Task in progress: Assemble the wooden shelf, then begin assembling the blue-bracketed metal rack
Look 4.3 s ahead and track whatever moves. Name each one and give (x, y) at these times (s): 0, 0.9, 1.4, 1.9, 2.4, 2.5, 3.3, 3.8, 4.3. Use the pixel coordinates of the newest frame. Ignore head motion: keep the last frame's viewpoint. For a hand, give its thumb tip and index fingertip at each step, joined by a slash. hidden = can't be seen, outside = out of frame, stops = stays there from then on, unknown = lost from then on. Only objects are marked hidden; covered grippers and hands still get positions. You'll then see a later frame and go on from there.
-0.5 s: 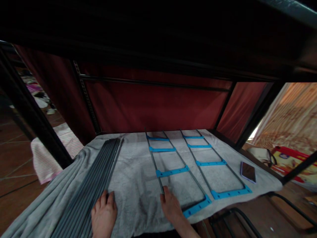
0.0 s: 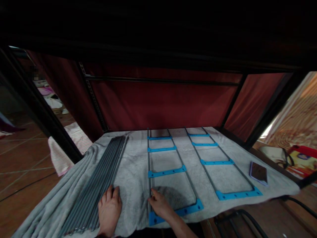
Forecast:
ladder-like metal rack side frame with blue brackets: (169, 162) (166, 163) (161, 163) stops
left hand: (116, 197)/(117, 188) (143, 186)/(143, 182) (140, 185)/(139, 180) (139, 184)/(140, 178) (140, 182)/(139, 177) (141, 182)/(139, 177) (141, 184)/(143, 180) stops

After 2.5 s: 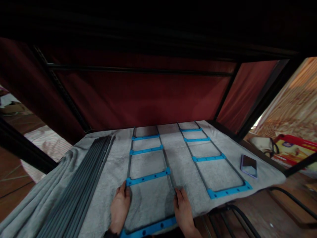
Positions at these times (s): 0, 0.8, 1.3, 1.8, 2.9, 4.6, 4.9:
right hand: (177, 197)/(175, 190) (176, 198)/(175, 190) (176, 197)/(176, 188) (177, 195)/(174, 185) (177, 191)/(176, 181) (175, 192)/(172, 181) (175, 191)/(172, 181)

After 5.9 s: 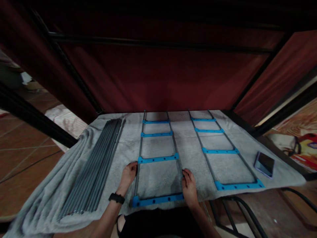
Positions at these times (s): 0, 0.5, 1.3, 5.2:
left hand: (136, 167)/(140, 165) (114, 176)/(114, 171) (102, 185)/(102, 181) unknown

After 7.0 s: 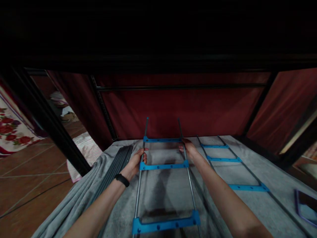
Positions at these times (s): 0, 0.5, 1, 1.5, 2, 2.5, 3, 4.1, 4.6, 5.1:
ladder-like metal rack side frame with blue brackets: (165, 193) (164, 198) (164, 198) (170, 191) (148, 182) (143, 195) (146, 196) (141, 188) stops
gray metal rod: (208, 208) (208, 208) (208, 208) (208, 208) (203, 195) (200, 189) hidden (202, 193) (197, 192) (177, 197)
left hand: (144, 149)/(147, 150) (140, 133)/(145, 139) (147, 136)/(146, 144) (146, 170)/(149, 171) (131, 177)/(131, 177) (124, 190)/(123, 190) (128, 193)/(127, 193) (122, 192)/(123, 192) (146, 192)/(145, 188) (181, 198)/(180, 202)
right hand: (181, 138)/(181, 140) (179, 134)/(181, 141) (179, 133)/(180, 141) (185, 134)/(187, 142) (184, 151)/(183, 152) (205, 202)/(204, 199) unknown

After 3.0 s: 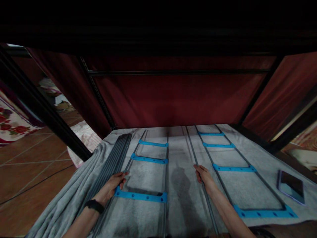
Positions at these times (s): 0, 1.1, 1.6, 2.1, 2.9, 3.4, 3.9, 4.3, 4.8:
ladder-like metal rack side frame with blue brackets: (146, 177) (140, 171) stops
ladder-like metal rack side frame with blue brackets: (227, 158) (227, 158) (227, 158) (227, 158) (227, 158) (214, 158) (201, 169) stops
gray metal rod: hidden (196, 173) (192, 173) (175, 177) (140, 185) (140, 188) (141, 183) (118, 158) (122, 140)
left hand: (129, 174)/(128, 175) (123, 174)/(124, 174) (145, 173)/(144, 171) (177, 177)/(176, 181) (143, 188)/(143, 187) (142, 190)/(142, 188) (143, 184)/(142, 183) (146, 157)/(144, 160) (150, 140)/(149, 142)

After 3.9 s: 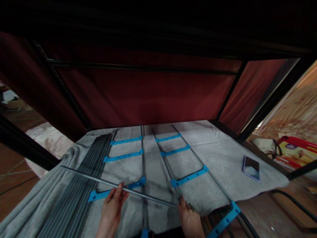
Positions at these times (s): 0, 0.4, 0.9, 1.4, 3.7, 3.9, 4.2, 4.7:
gray metal rod: (119, 186) (88, 162) (92, 143) (113, 119) (160, 94) (157, 97) (158, 100) (159, 102)
left hand: (123, 186)/(122, 186) (125, 158)/(124, 161) (130, 140)/(129, 142) (142, 129)/(141, 129) (164, 115)/(162, 121) (163, 114)/(162, 120) (165, 116)/(161, 117) (142, 157)/(142, 156)
right hand: (180, 206)/(177, 198) (185, 198)/(184, 192) (207, 167)/(205, 166) (205, 167)/(203, 165) unknown

